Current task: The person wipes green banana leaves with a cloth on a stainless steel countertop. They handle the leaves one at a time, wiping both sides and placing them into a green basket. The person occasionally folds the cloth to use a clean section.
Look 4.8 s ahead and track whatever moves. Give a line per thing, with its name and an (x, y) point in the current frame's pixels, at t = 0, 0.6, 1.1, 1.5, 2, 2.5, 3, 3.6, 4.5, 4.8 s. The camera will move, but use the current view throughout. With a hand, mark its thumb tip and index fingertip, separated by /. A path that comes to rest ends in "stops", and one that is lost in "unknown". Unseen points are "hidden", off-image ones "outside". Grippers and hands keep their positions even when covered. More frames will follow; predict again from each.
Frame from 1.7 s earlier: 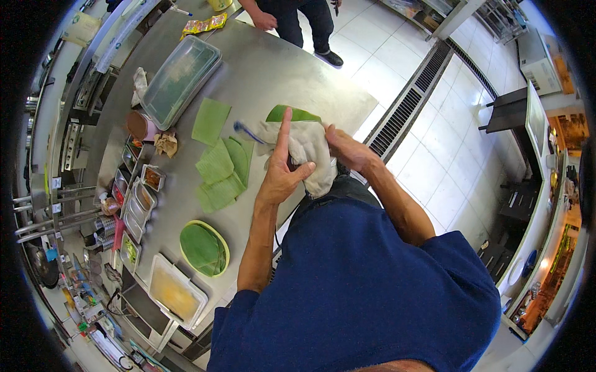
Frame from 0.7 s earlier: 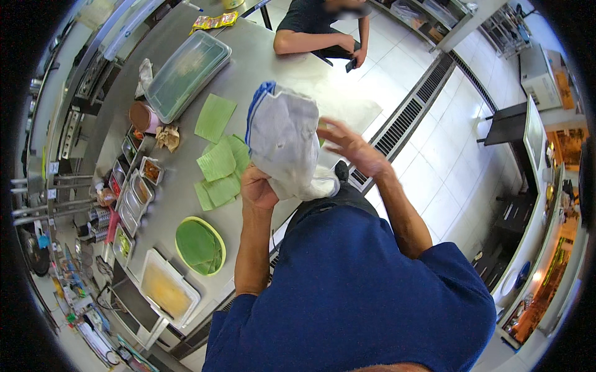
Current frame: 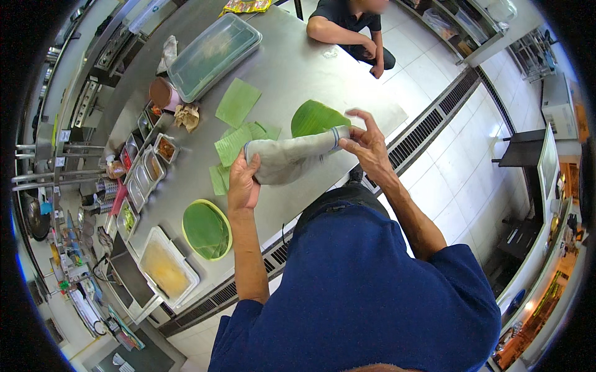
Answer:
white kitchen towel with blue stripe: (291, 156) (297, 173) (306, 151) (327, 173) (362, 146) (300, 137) (322, 142) (400, 135) (320, 132) (313, 130)
round-cut banana leaf: (319, 122) (319, 122) (319, 122) (319, 122) (319, 122) (319, 122) (319, 122) (321, 132) (329, 136) (329, 136)
left hand: (258, 154)/(257, 139) (220, 191)/(247, 164) (273, 143)/(295, 133) (305, 141)/(319, 140) (355, 157)/(345, 145) (329, 169)/(325, 154) (332, 169)/(327, 154) (304, 141)/(287, 135) (335, 175)/(330, 159) (339, 175)/(334, 159)
right hand: (338, 147)/(347, 111) (328, 153)/(306, 144) (355, 153)/(340, 138) (339, 153)/(323, 159) (354, 151)/(355, 147) (308, 132)/(299, 124) (331, 138)/(318, 125) (405, 127)/(392, 126) (330, 139)/(327, 126) (324, 132)/(313, 123)

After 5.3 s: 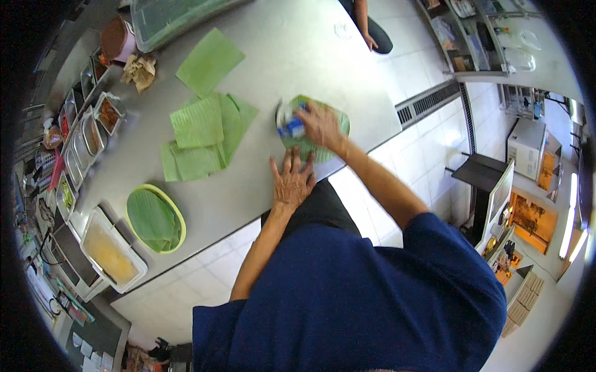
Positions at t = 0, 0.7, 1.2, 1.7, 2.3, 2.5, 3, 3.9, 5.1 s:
white kitchen towel with blue stripe: (292, 120) (292, 79) (333, 82) (395, 170) (289, 135) (304, 88) (327, 108) (386, 181) (353, 223)
round-cut banana leaf: (315, 129) (315, 129) (315, 129) (317, 129) (310, 141) (310, 141) (310, 141) (285, 149) (152, 220)
left hand: (314, 174)/(312, 154) (312, 174)/(312, 153) (311, 174)/(310, 154) (303, 124)/(313, 110) (309, 169)/(295, 147) (313, 170)/(297, 146) (315, 173)/(297, 148) (272, 150)/(260, 138) (191, 140)/(181, 130)
right hand: (306, 120)/(297, 110) (304, 90)/(300, 80) (345, 93)/(347, 82) (399, 163)/(392, 161) (306, 133)/(298, 123) (316, 95)/(309, 85) (335, 118)/(335, 103) (393, 172)/(381, 175) (358, 218)/(348, 215)

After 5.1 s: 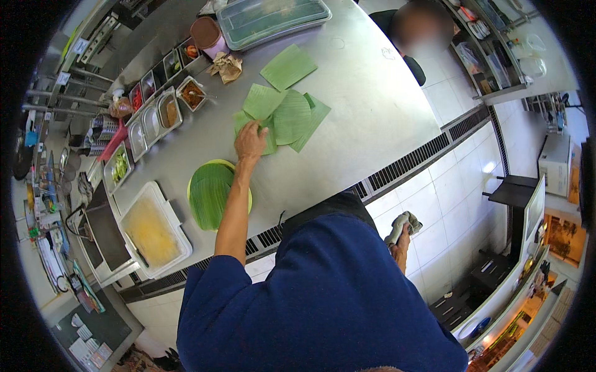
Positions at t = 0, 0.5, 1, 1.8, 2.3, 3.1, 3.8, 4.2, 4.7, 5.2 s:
white kitchen towel with blue stripe: (403, 227) (408, 213) (419, 208) (427, 199) (428, 195) (396, 123) (358, 110) (374, 108) (393, 101) (426, 192)
round-cut banana leaf: (292, 117) (287, 114) (280, 109) (350, 135) (346, 133) (364, 139) stops
left hand: (267, 131)/(257, 123) (299, 138)/(287, 124) (264, 103)/(266, 101) (331, 144)/(333, 141) (358, 155)/(361, 157) (359, 170)/(362, 154) (358, 173)/(362, 159) (358, 174)/(364, 159) (361, 170)/(364, 154) (360, 125)/(356, 116)
right hand: (408, 222)/(399, 220) (411, 208)/(402, 208) (426, 203)/(418, 201) (435, 194)/(426, 191) (434, 191)/(425, 188) (392, 130)/(400, 121) (366, 117)/(364, 107) (379, 118)/(380, 106) (395, 107)/(402, 100) (429, 184)/(423, 186)

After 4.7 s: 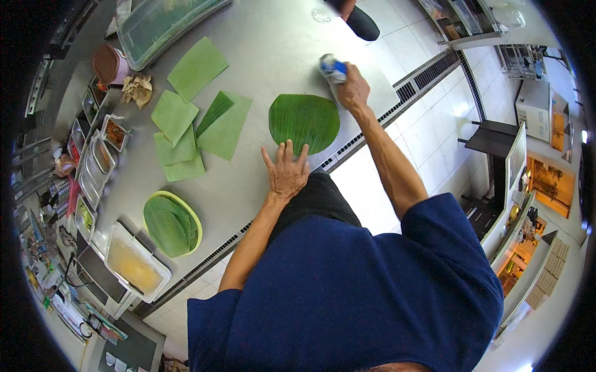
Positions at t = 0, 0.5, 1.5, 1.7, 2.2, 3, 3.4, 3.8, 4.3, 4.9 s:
white kitchen towel with blue stripe: (332, 71) (387, 168) (288, 74) (301, 133) (375, 98) (389, 155) (306, 117) (281, 79) (297, 105) (353, 106)
left hand: (304, 161)/(304, 144) (296, 109)/(290, 98) (308, 164)/(308, 146) (307, 164)/(307, 147) (296, 148)/(285, 129) (325, 150)/(320, 135) (302, 167)/(301, 148) (308, 171)/(305, 153) (307, 169)/(305, 150) (298, 154)/(287, 135)
right hand: (336, 79)/(343, 68) (390, 161)/(384, 160) (298, 82)/(293, 70) (307, 131)/(306, 118) (376, 93)/(375, 90) (398, 150)/(387, 145) (311, 127)/(312, 110) (292, 91)/(286, 78) (307, 108)/(307, 100) (370, 91)/(346, 89)

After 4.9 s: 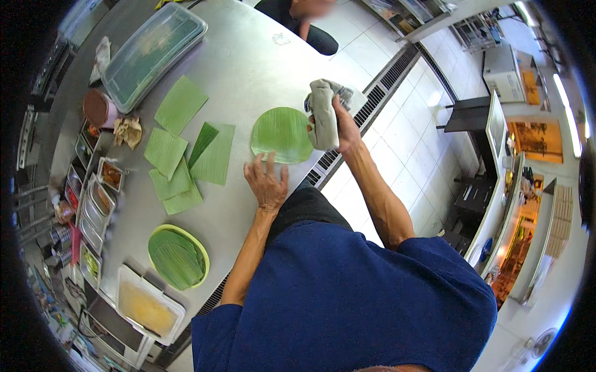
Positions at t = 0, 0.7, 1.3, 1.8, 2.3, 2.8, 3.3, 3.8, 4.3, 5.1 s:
white kitchen towel with blue stripe: (325, 112) (307, 150) (313, 180) (289, 180) (275, 184) (266, 175) (264, 201) (270, 189) (256, 190) (229, 199)
left hand: (285, 167)/(272, 151) (292, 139)/(304, 140) (275, 163)/(292, 162) (284, 191)/(273, 150) (252, 181)/(250, 162) (225, 178)/(243, 146) (251, 229)/(236, 155) (273, 206)/(253, 170) (209, 186)/(232, 177) (190, 212)/(190, 194)
right hand: (337, 95)/(316, 98) (317, 135)/(317, 132) (327, 171)/(316, 161) (324, 180)/(305, 152) (296, 160)/(286, 161) (270, 266)/(258, 252) (284, 181)/(271, 155) (277, 183)/(268, 174) (290, 160)/(291, 132) (267, 177)/(262, 141)

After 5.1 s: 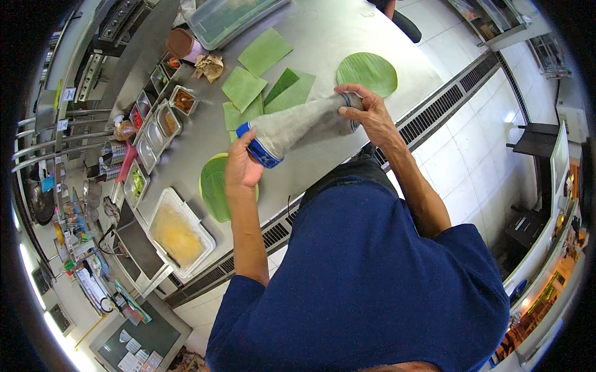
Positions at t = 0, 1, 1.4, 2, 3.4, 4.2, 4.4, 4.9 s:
white kitchen towel with blue stripe: (298, 127) (297, 117) (297, 142) (288, 137) (318, 130) (443, 210) (462, 196) (420, 184)
left hand: (256, 132)/(261, 120) (320, 145)/(319, 126) (266, 140)/(291, 135) (187, 154)/(196, 138) (133, 126)/(145, 114) (388, 189)/(388, 165) (389, 180)/(387, 149) (460, 275)/(461, 177)
right hand: (339, 112)/(340, 82) (320, 132)/(323, 124) (317, 135)/(314, 125) (392, 102)/(386, 83) (461, 103)/(465, 79) (505, 178)/(502, 159) (508, 181)/(511, 162) (447, 159)/(431, 164)

